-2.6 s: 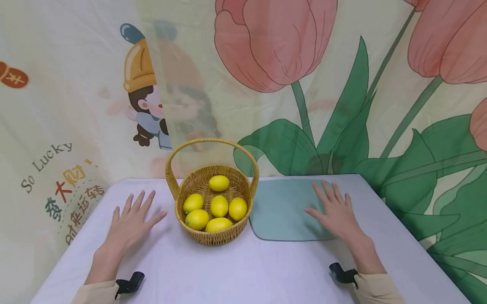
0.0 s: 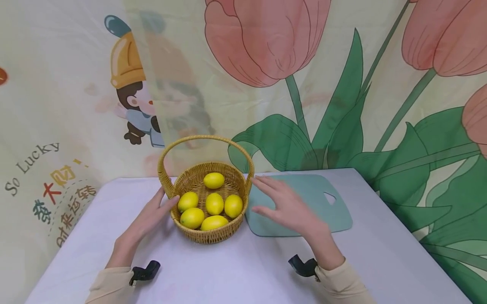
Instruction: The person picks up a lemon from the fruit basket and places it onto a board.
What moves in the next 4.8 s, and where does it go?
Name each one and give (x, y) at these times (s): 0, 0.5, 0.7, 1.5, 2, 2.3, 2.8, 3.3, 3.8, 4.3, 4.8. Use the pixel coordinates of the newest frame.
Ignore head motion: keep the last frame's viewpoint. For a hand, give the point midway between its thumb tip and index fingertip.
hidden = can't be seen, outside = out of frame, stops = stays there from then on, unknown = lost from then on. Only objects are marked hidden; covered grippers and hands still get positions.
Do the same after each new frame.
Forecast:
yellow lemon: (215, 203) (215, 203) (215, 203) (215, 203) (215, 203) (215, 203) (214, 203) (213, 203) (213, 200) (215, 195) (219, 189)

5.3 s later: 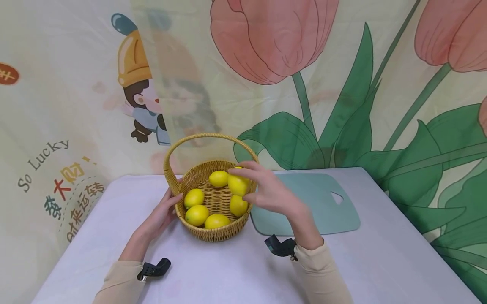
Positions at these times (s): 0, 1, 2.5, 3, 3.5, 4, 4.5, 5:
yellow lemon: (238, 182) (273, 167) (266, 180) (264, 184) (265, 184) (259, 185) stops
right hand: (236, 186) (269, 170) (265, 181) (260, 184) (261, 182) (263, 182) (261, 181) (257, 186)

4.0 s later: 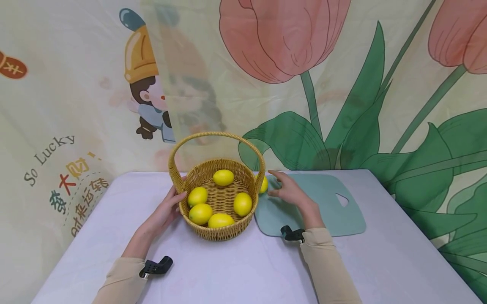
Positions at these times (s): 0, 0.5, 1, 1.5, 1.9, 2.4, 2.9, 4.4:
right hand: (267, 182) (266, 182) (262, 186) (261, 184) (266, 180) (267, 180) (272, 175) (274, 156)

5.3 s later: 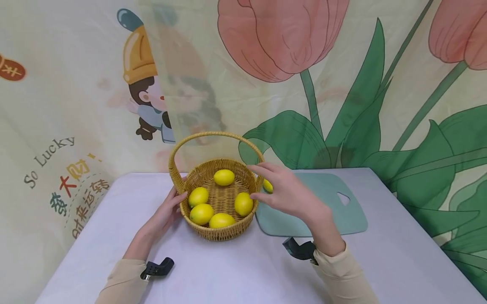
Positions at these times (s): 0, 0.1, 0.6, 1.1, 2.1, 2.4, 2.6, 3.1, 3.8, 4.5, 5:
yellow lemon: (243, 203) (243, 203) (243, 203) (242, 204) (235, 207) (234, 207) (234, 206) (233, 205) (232, 204) (236, 198) (243, 189)
right hand: (248, 183) (246, 187) (237, 199) (235, 204) (232, 207) (230, 208) (229, 208) (230, 205) (230, 204) (233, 201) (240, 190)

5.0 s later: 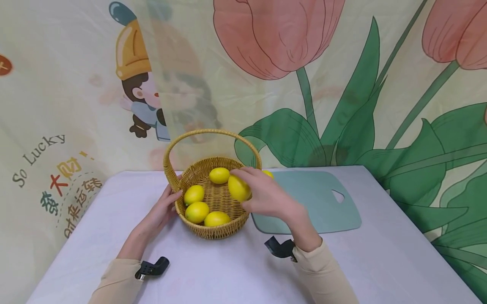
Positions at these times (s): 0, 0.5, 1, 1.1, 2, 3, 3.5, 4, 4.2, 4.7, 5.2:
yellow lemon: (239, 187) (258, 174) (274, 165) (276, 163) (281, 164) (282, 176) stops
right hand: (237, 189) (254, 176) (271, 167) (273, 165) (278, 166) (281, 177) (281, 178) (281, 177) (281, 177) (284, 175) (285, 168)

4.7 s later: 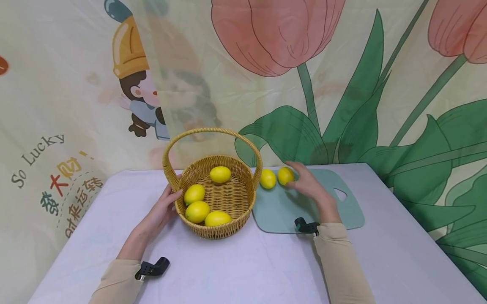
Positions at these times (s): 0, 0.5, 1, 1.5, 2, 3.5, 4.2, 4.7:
right hand: (286, 173) (286, 167) (284, 157) (277, 157) (263, 165) (218, 198) (212, 211) (213, 214)

